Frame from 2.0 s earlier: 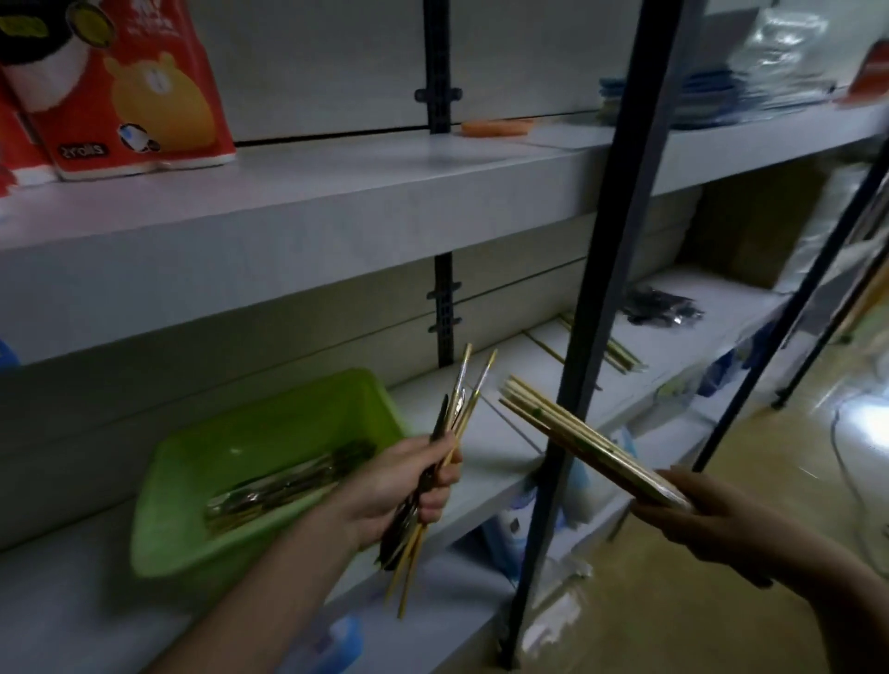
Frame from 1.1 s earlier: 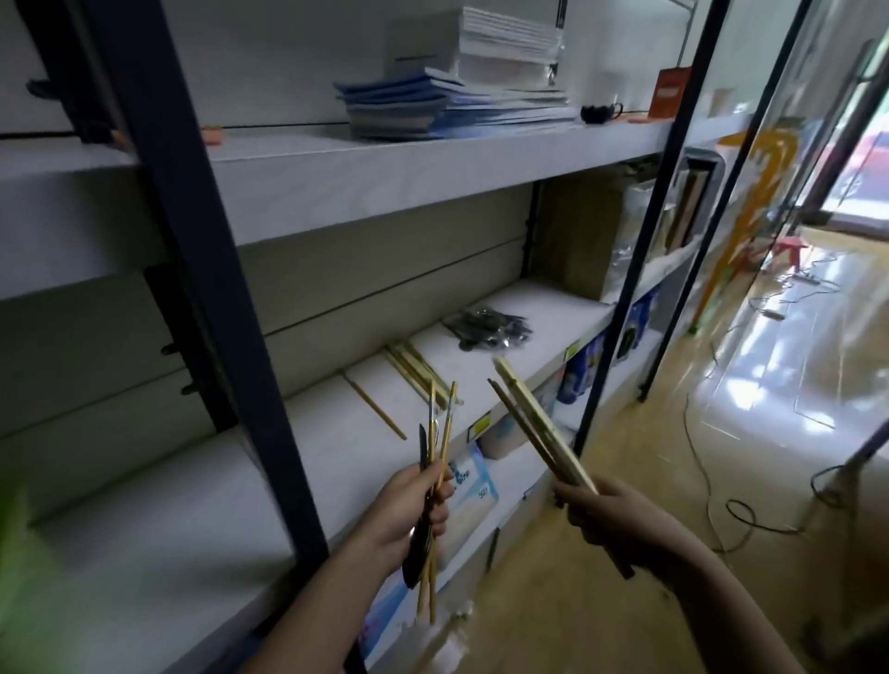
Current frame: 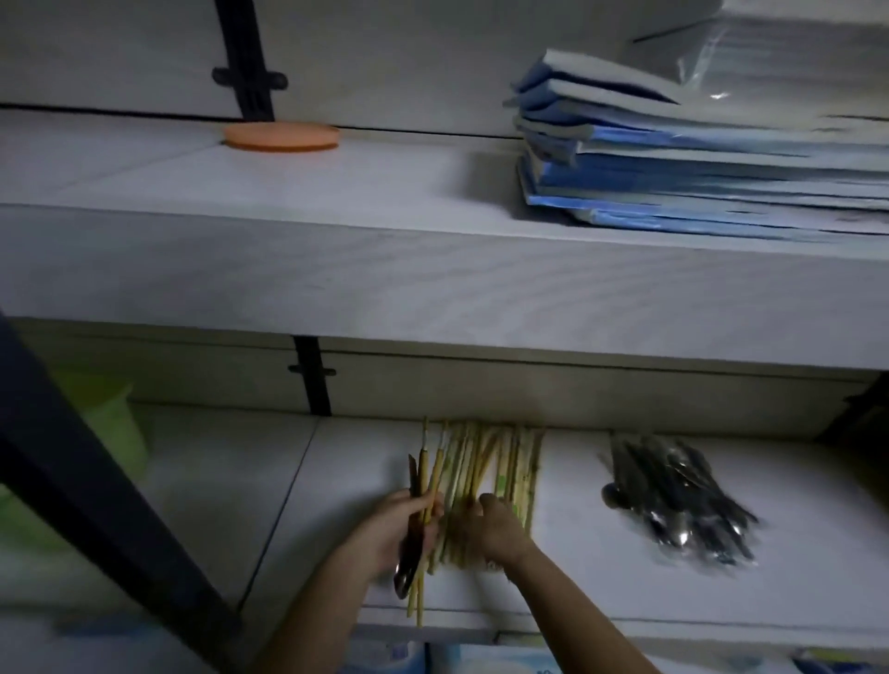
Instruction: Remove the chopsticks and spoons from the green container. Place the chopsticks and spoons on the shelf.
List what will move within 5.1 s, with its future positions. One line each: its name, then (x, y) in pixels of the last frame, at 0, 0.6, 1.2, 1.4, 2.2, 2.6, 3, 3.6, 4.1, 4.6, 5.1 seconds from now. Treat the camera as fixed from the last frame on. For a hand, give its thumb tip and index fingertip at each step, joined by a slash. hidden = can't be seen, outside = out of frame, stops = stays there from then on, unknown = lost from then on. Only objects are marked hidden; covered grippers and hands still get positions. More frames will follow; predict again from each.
few wooden chopsticks: (424, 517) (440, 531) (488, 493) (489, 491) (489, 491) (489, 491) (489, 491) hidden hidden hidden hidden
few metal spoons: (408, 535) (426, 538) (390, 512) (443, 510) (648, 501) (664, 488) hidden hidden hidden hidden hidden
left hand: (439, 497)/(448, 503) (450, 495)/(465, 508) (409, 476)/(417, 489) (453, 474)/(460, 486) (634, 464)/(649, 466) (548, 505)/(546, 519) outside outside outside outside (25, 460)/(55, 441)
right hand: (461, 504)/(469, 506) (438, 464)/(447, 491) (491, 447)/(496, 474) (506, 455)/(505, 473) (731, 519)/(723, 534) (594, 504)/(594, 528) outside outside outside (37, 413)/(49, 414) (46, 451)/(53, 461)

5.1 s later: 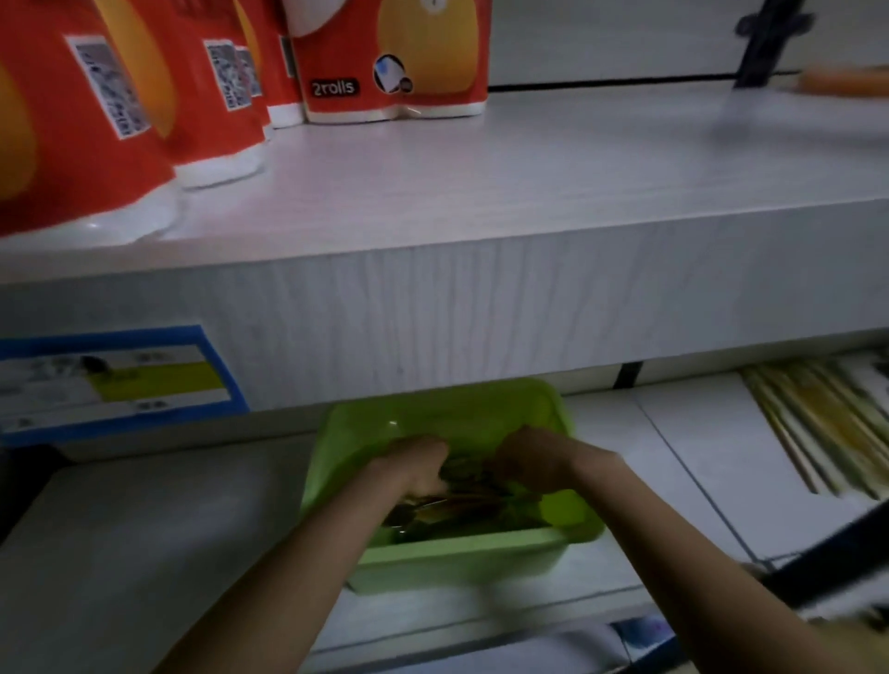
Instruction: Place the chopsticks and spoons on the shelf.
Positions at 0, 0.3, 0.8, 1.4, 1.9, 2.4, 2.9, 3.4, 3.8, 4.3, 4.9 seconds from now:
bundle of patterned wooden chopsticks: hidden hidden hidden (424, 501) (424, 501) (424, 501) (449, 494) (457, 497) (452, 502) (447, 477) (444, 440)
left hand: (449, 484)/(441, 462) (438, 495)/(428, 483) (448, 503)/(435, 467) (417, 490)/(423, 463) (413, 510)/(400, 487) (397, 516)/(392, 497) (409, 497)/(411, 478) (415, 532)/(426, 496) (418, 530)/(414, 507) (424, 487)/(409, 483) (414, 441)/(405, 431)
right hand: (507, 467)/(497, 477) (510, 473)/(493, 480) (510, 466)/(489, 479) (483, 480)/(467, 474) (465, 469)/(457, 458) (471, 465)/(464, 457) (474, 452)/(465, 445) (483, 446)/(474, 448) (480, 448)/(470, 450) (485, 460)/(479, 459) (460, 523)/(436, 490)

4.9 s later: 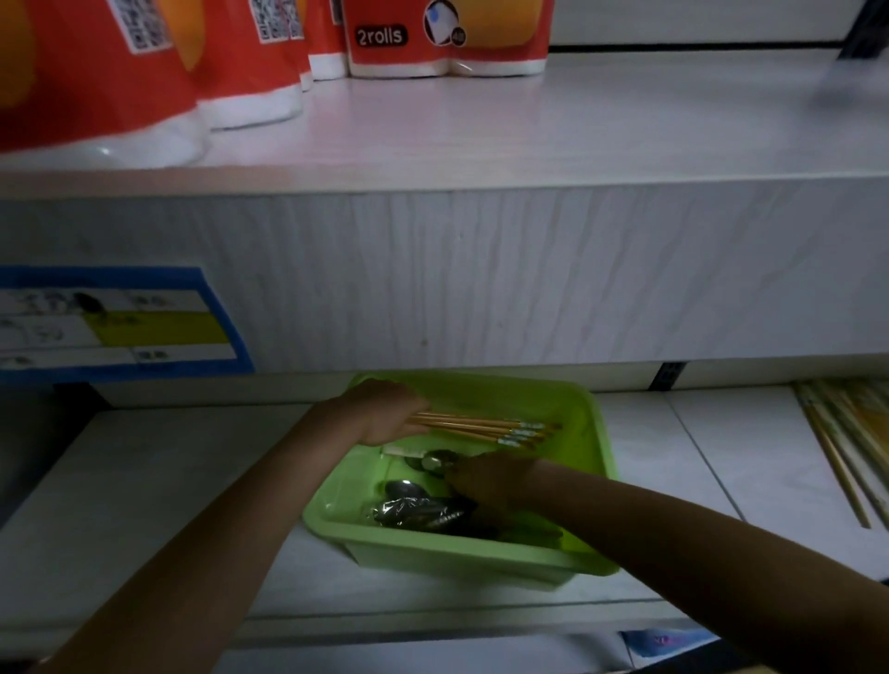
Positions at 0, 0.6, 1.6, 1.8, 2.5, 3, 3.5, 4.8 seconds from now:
bundle of patterned wooden chopsticks: (465, 425) (466, 419) (458, 420) (458, 419) (456, 418) (460, 411) (461, 412) (582, 452)
bunch of metal spoons: (438, 500) (446, 484) (442, 479) (443, 479) (445, 468) (472, 460) (456, 477) outside
left hand: (433, 422)/(425, 410) (435, 417)/(421, 410) (429, 418)/(416, 411) (429, 418)/(418, 409) (427, 417)/(419, 407) (429, 412)/(421, 409) (430, 413)/(422, 408) (542, 519)/(516, 530)
right hand: (472, 509)/(451, 473) (454, 497)/(463, 443) (463, 469)/(457, 452) (466, 459)/(463, 456) (463, 466)/(445, 439) (483, 447)/(485, 447) (458, 489)/(476, 466) outside

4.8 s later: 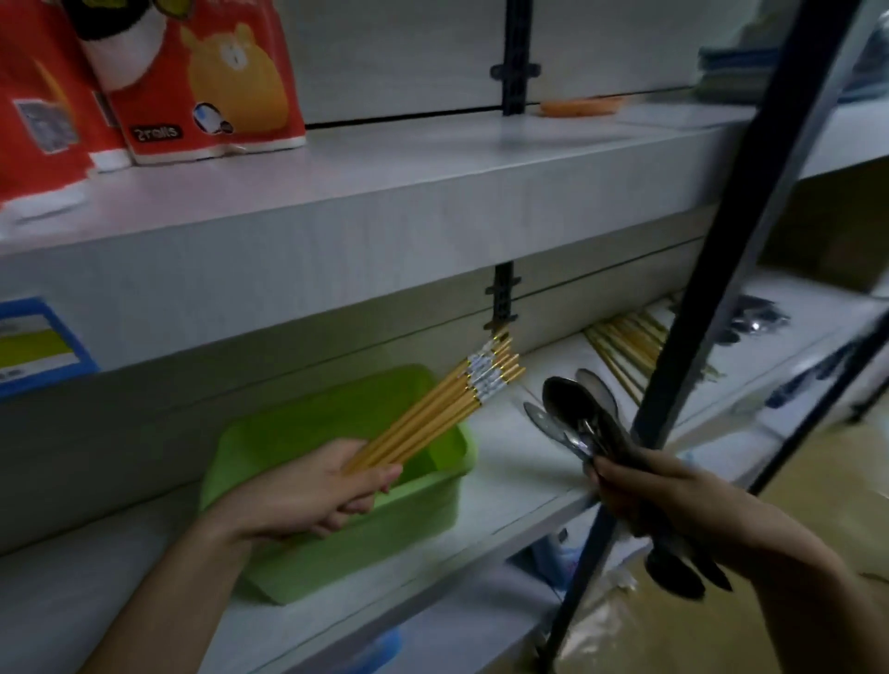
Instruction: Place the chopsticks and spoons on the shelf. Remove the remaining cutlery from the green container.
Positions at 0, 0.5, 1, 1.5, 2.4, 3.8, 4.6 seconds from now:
bundle of patterned wooden chopsticks: (431, 413) (702, 534) (792, 440) (672, 342) (648, 348) stops
bunch of metal spoons: (622, 466) outside outside (870, 375) (742, 283) hidden hidden
left hand: (402, 463)/(385, 479) (702, 613)/(694, 636) (819, 478)/(819, 498) (691, 357)/(696, 370) (676, 339)/(645, 332) (771, 543)/(757, 573) (424, 629)/(402, 646)
right hand: (585, 469)/(578, 493) outside outside (836, 365)/(850, 367) (743, 280)/(735, 285) (770, 454)/(750, 471) (420, 457)/(399, 471)

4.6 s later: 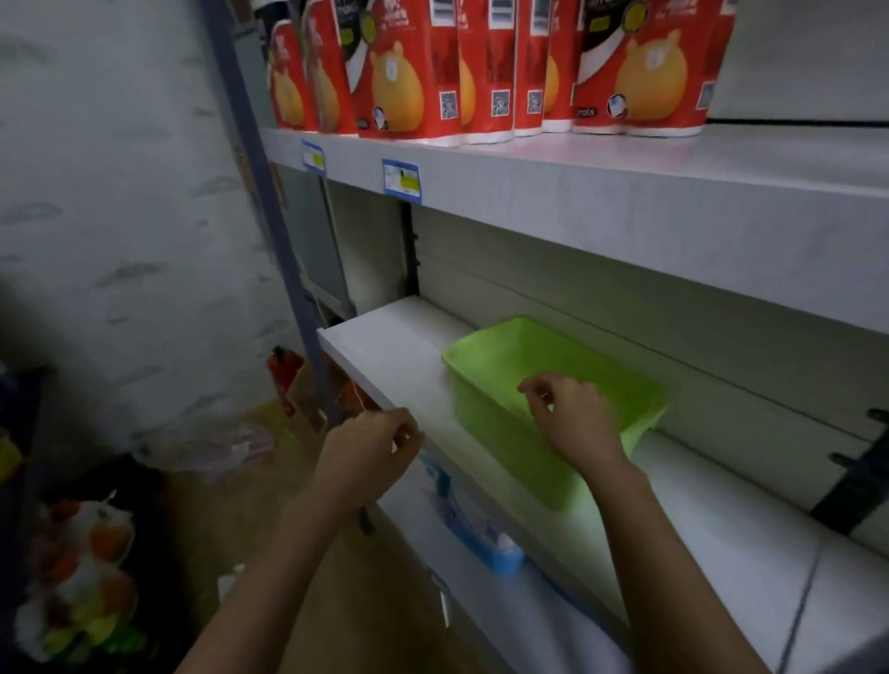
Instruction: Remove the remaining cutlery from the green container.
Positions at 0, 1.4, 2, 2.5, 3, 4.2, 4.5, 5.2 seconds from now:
green plastic container: (549, 410) (543, 431) (554, 423) (549, 428) (546, 424) (547, 419) (552, 420) (551, 401)
small bundle of wooden chopsticks: hidden (491, 396) (491, 396) (481, 394) (491, 404) (515, 427) (526, 432) (562, 330)
small bunch of wrapped spoons: hidden (513, 452) (506, 435) (503, 434) (526, 412) (560, 362) (561, 357) (637, 353)
left hand: (423, 422)/(418, 423) (497, 409)/(524, 400) (506, 395)/(529, 400) (504, 390)/(519, 403) (513, 387)/(516, 404) (499, 415)/(514, 411) (506, 421)/(524, 414) (557, 340)/(552, 345)
right hand: (530, 390)/(517, 386) (540, 435)/(550, 429) (526, 437)/(536, 444) (506, 448)/(517, 454) (511, 417)/(538, 426) (577, 381)/(580, 395) (578, 378)/(584, 395) (640, 385)/(626, 392)

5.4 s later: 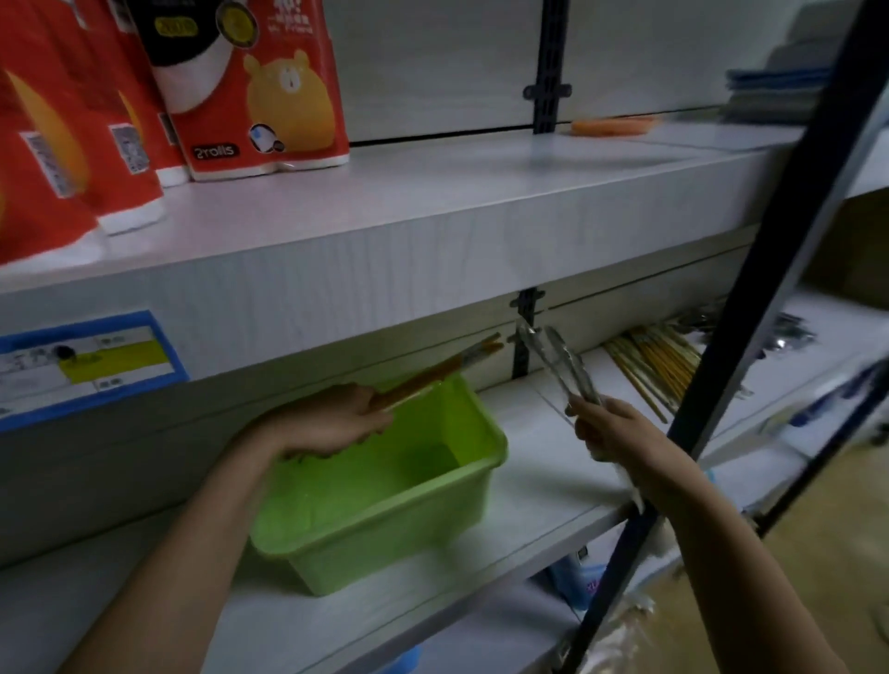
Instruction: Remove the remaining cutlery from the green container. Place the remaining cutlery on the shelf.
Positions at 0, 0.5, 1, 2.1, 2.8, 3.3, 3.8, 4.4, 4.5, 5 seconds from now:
small bundle of wooden chopsticks: (428, 377) (678, 458) outside (704, 335) (705, 331) (705, 331) (698, 336) (697, 340) (699, 340) (711, 355)
small bunch of wrapped spoons: (569, 375) (812, 485) outside (808, 331) (779, 318) stops
left hand: (396, 408)/(381, 424) (614, 499)/(598, 516) (881, 491)/(883, 514) (687, 349)/(693, 363) (703, 346)/(708, 351) (699, 359)/(689, 360) (700, 359)/(679, 354) (704, 356)/(694, 355) (707, 357)/(712, 360) (695, 358)/(696, 355)
right hand: (565, 398)/(556, 417) (817, 524)/(803, 547) outside (832, 339)/(833, 348) (760, 300)/(752, 291) (755, 326)/(745, 334) (716, 352)/(701, 355) (695, 353)/(691, 358) stops

